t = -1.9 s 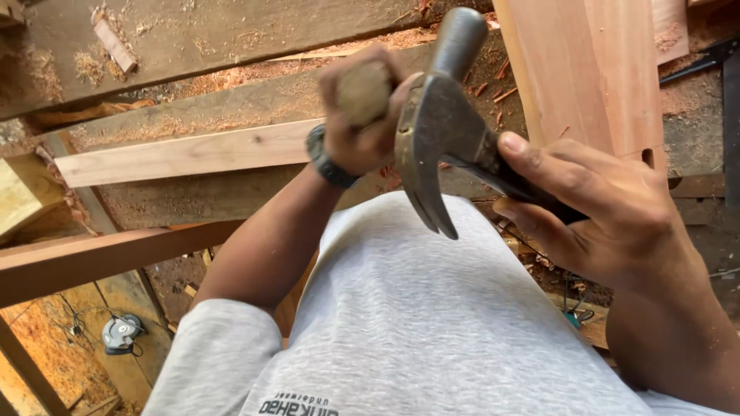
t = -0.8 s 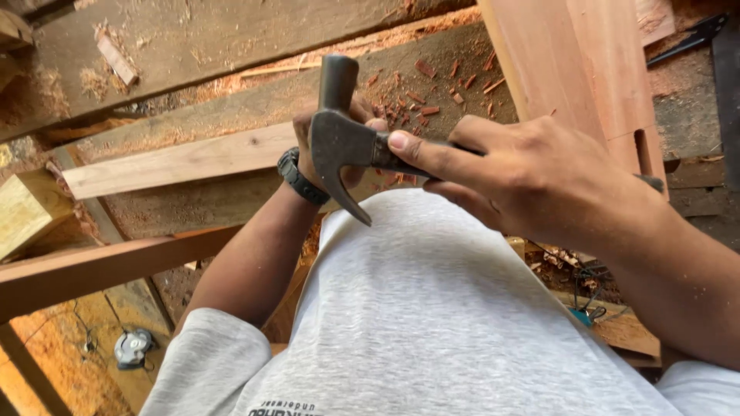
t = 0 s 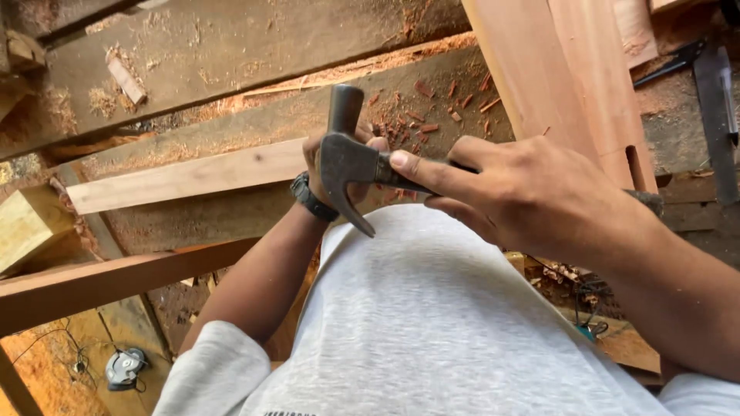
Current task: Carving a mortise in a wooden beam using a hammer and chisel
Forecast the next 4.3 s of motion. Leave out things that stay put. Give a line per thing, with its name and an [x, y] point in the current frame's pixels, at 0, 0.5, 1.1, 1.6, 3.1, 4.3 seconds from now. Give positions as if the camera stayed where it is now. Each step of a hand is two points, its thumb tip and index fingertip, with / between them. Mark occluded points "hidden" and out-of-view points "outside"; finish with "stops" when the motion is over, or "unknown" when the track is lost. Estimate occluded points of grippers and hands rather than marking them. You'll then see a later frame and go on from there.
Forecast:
claw hammer with dark handle: [388, 169] [395, 153] [528, 165] [517, 173] [554, 184] [400, 194]
wooden-handled chisel: hidden hidden [252, 70] [328, 172] [343, 123] [309, 182]
left hand: [391, 123]/[379, 146] [392, 125]/[381, 125] [334, 45]/[305, 100] [377, 161]/[381, 149] [382, 95]/[357, 133] [373, 145]/[331, 146]
right hand: [442, 203]/[400, 151] [436, 200]/[414, 145] [519, 198]/[541, 145] [520, 208]/[532, 163] [550, 215]/[568, 162] [451, 226]/[418, 178]

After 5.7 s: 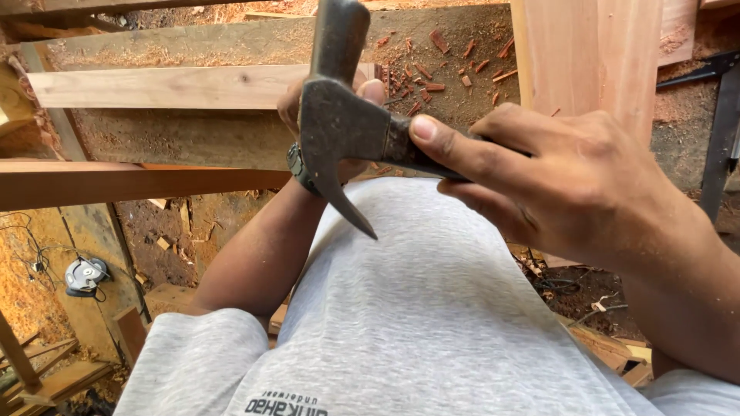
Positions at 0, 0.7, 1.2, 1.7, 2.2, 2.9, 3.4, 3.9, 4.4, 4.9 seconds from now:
claw hammer with dark handle: [400, 140] [402, 153] [404, 141] [406, 149] [404, 148] [455, 135] [523, 118] [503, 124] [429, 122] [394, 120]
wooden-handled chisel: hidden hidden [317, 118] [316, 128] [326, 124] [314, 52] [301, 92] [295, 91] [295, 92] [292, 107]
left hand: [334, 119]/[320, 122] [335, 124]/[323, 133] [375, 101]/[357, 119] [379, 103]/[362, 128] [386, 105]/[359, 102] [376, 12]/[354, 29] [352, 62]/[326, 82] [347, 59]/[329, 82] [343, 91]/[297, 77] [349, 87]/[311, 74]
right hand: [451, 189]/[425, 130] [452, 198]/[423, 138] [456, 193]/[426, 130] [453, 195]/[427, 135] [452, 195]/[421, 140] [491, 189]/[485, 123] [537, 173]/[554, 98] [525, 182]/[531, 102] [478, 187]/[457, 104] [452, 177]/[416, 105]

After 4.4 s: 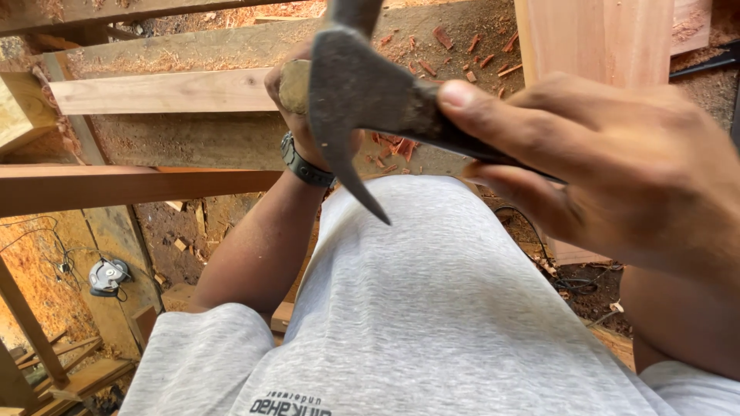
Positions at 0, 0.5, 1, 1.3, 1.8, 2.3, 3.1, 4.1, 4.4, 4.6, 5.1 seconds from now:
claw hammer with dark handle: [428, 113] [394, 113] [398, 123] [392, 130] [392, 136] [395, 127] [397, 127] [388, 135] [383, 134] [388, 138] [393, 141]
wooden-handled chisel: [297, 88] [295, 103] [294, 112] [294, 116] [294, 123] hidden hidden hidden [304, 116] hidden hidden
left hand: [345, 85]/[298, 73] [352, 82]/[313, 70] [337, 109]/[312, 103] [337, 112]/[315, 108] [337, 114]/[319, 112] [337, 118]/[323, 118] [332, 118]/[323, 123] [370, 86]/[363, 104] [372, 89]/[364, 111] [367, 91]/[357, 110] [376, 77]/[364, 105]
right hand: [479, 178]/[455, 93] [455, 170]/[416, 96] [465, 170]/[421, 104] [459, 178]/[415, 114] [455, 177]/[412, 116] [455, 173]/[420, 111] [455, 178]/[418, 114] [443, 180]/[406, 122] [439, 184]/[401, 124] [445, 182]/[410, 128] [444, 181]/[415, 125]

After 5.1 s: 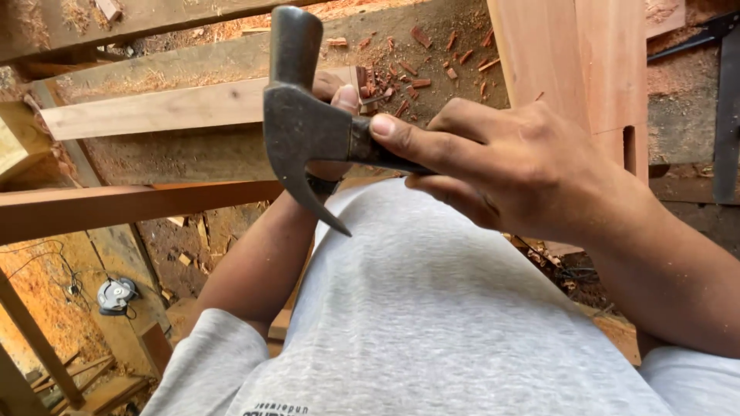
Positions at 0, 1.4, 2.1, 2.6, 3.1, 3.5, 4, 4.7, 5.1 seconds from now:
claw hammer with dark handle: [364, 140] [516, 4] [314, 60] [308, 92] [318, 88] [326, 80] [387, 26] [337, 79] [376, 51]
wooden-handled chisel: hidden [262, 53] [297, 69] [304, 81] [319, 77] [323, 69] [270, 64] [334, 84] [269, 56]
left hand: [349, 77]/[340, 106] [310, 38]/[318, 51] [329, 60]/[328, 72] [306, 139]/[336, 90] [320, 133]/[338, 95] [334, 95]/[357, 65] [346, 25]/[339, 31] [349, 137]/[360, 104] [297, 19]/[303, 47]
right hand: [420, 176]/[385, 122] [528, 77]/outside [408, 78]/[337, 31] [390, 116]/[320, 72] [389, 112]/[328, 79] [397, 116]/[338, 67] [452, 80]/outside [413, 110]/[351, 65] [442, 95]/[397, 23]

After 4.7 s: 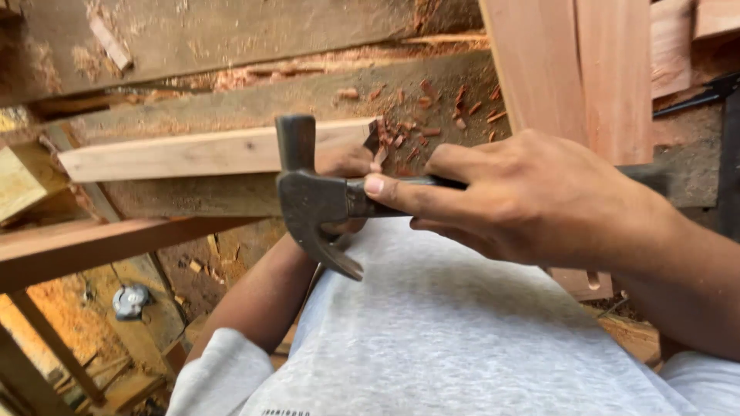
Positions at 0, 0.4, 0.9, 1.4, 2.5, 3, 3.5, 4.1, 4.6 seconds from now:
claw hammer with dark handle: [362, 196] [399, 177] [426, 160] [358, 198] [347, 192] [352, 185] [399, 152] [520, 167] [461, 214]
wooden-handled chisel: [350, 162] [292, 152] [300, 186] [340, 164] [343, 166] [344, 161] [279, 110] [299, 208] [311, 204]
left hand: [367, 213]/[375, 177] [317, 117]/[323, 140] [351, 178]/[343, 178] [352, 209]/[351, 193] [345, 214]/[360, 185] [352, 219]/[357, 194] [322, 88]/[312, 76] [337, 174]/[343, 185] [342, 182]/[346, 173]
right hand: [433, 219]/[376, 188] [459, 214]/[419, 161] [491, 201]/[449, 140] [460, 200]/[374, 182] [426, 203]/[354, 182] [422, 200]/[358, 180] [454, 192]/[418, 131] [547, 222]/[543, 139] [516, 258]/[484, 196]

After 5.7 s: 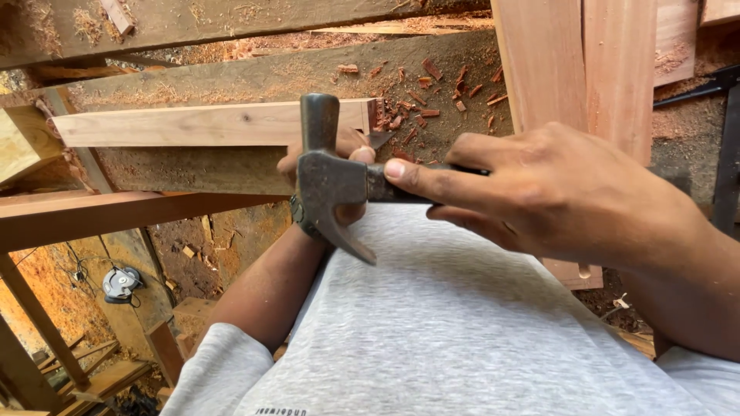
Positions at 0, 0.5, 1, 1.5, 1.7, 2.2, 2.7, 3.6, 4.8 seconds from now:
claw hammer with dark handle: [380, 183] [393, 186] [385, 186] [377, 187] [380, 178] [377, 184] [380, 186] [399, 161] [416, 168]
wooden-handled chisel: [347, 158] [349, 161] [347, 162] [346, 161] [350, 158] [350, 159] [352, 162] hidden [313, 177]
left hand: [336, 158]/[339, 153] [332, 157]/[335, 156] [337, 158]/[342, 160] [347, 157]/[351, 164] [350, 155]/[353, 162] [352, 159]/[355, 170] [359, 148]/[361, 164] [425, 137]/[399, 158] [313, 164]/[326, 172]
right hand: [449, 219]/[394, 172] [460, 226]/[413, 169] [454, 222]/[406, 169] [448, 217]/[398, 172] [446, 208]/[395, 166] [446, 213]/[399, 167] [446, 218]/[395, 177] [452, 208]/[414, 155] [475, 210]/[438, 149]

